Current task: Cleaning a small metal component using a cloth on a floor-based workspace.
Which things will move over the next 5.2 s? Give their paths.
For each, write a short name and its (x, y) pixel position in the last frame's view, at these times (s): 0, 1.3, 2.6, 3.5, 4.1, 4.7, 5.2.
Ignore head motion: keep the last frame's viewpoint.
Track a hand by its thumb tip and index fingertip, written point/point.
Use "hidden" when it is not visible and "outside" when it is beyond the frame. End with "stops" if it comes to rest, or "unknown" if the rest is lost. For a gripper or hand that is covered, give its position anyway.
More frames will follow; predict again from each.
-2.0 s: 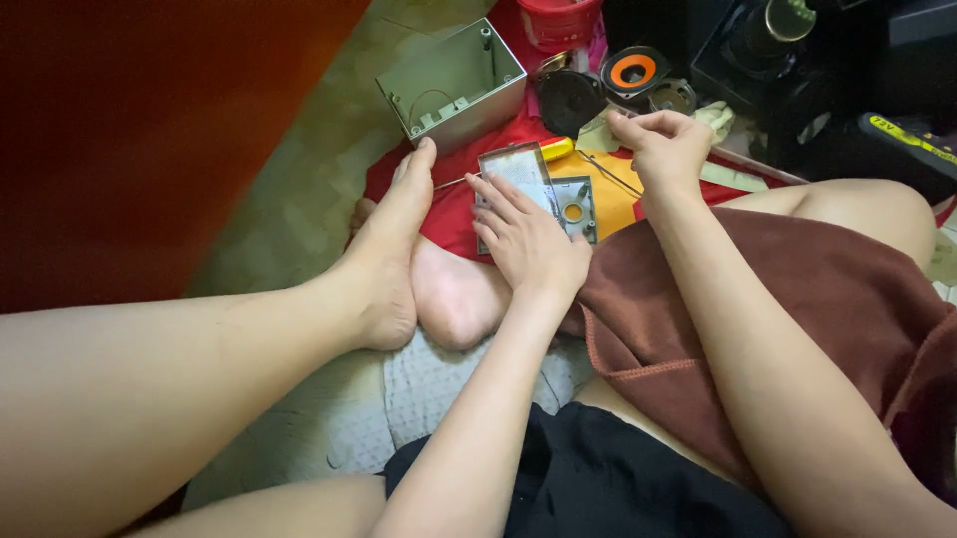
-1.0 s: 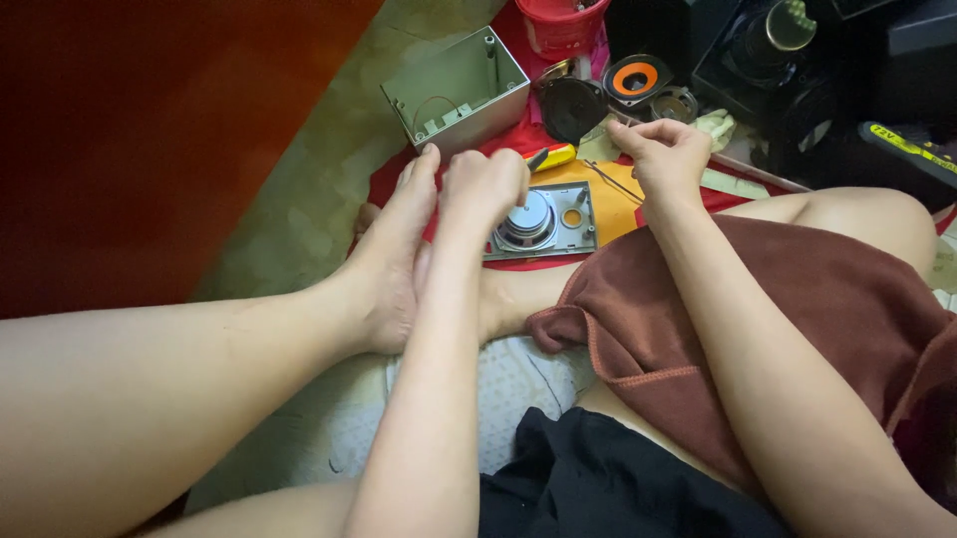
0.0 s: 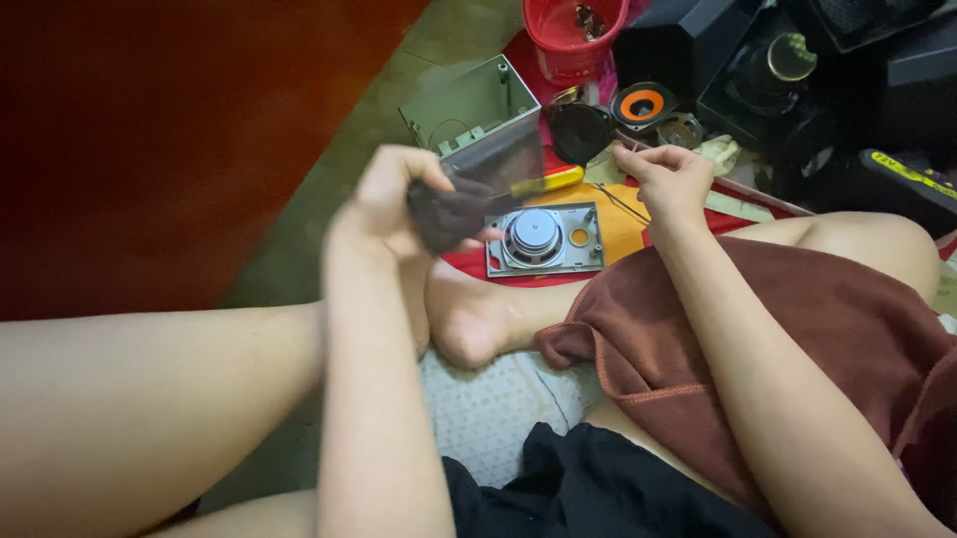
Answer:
dark translucent rectangular speaker grille: (476, 188) (527, 239) (548, 221) stops
small beige cloth piece: (604, 164) (598, 169) (579, 182) (567, 203) (577, 196) (558, 210) (556, 215)
left hand: (445, 184)/(473, 182) (472, 204)/(485, 228) (555, 259)/(524, 202) (558, 257)/(525, 203) (563, 257)/(523, 198) (562, 254)/(517, 191) (566, 257)/(508, 180)
right hand: (616, 148)/(629, 160) (608, 155)/(622, 162) (591, 166)/(602, 173) (571, 188)/(585, 184) (586, 180)/(597, 177) (568, 194)/(578, 190) (563, 198)/(573, 194)

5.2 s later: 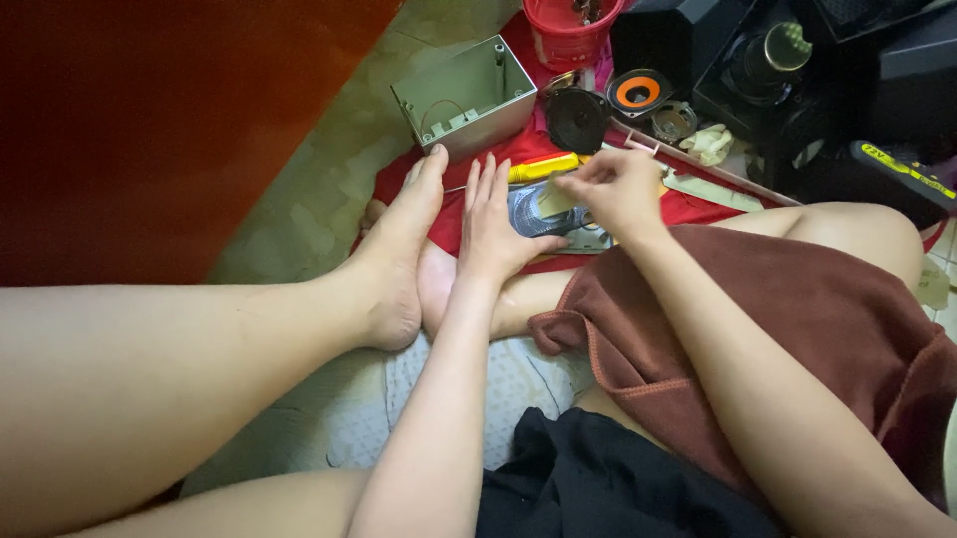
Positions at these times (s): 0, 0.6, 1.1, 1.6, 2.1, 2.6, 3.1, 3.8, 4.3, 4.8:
small beige cloth piece: (555, 199) (558, 195) (570, 185) (583, 179) (568, 189) (555, 198) (530, 216) (564, 189) (547, 202) (528, 216)
left hand: (565, 243)/(507, 162) (568, 242)/(504, 169) (564, 241)/(510, 176) stops
right hand: (563, 182)/(573, 178) (567, 179)/(577, 175) (583, 173)/(591, 169) (594, 169)/(605, 166) (581, 176)/(588, 173) (566, 178)/(571, 177) (539, 205)/(546, 198) (574, 176)/(584, 175) (558, 189)/(562, 184) (543, 206)/(546, 200)

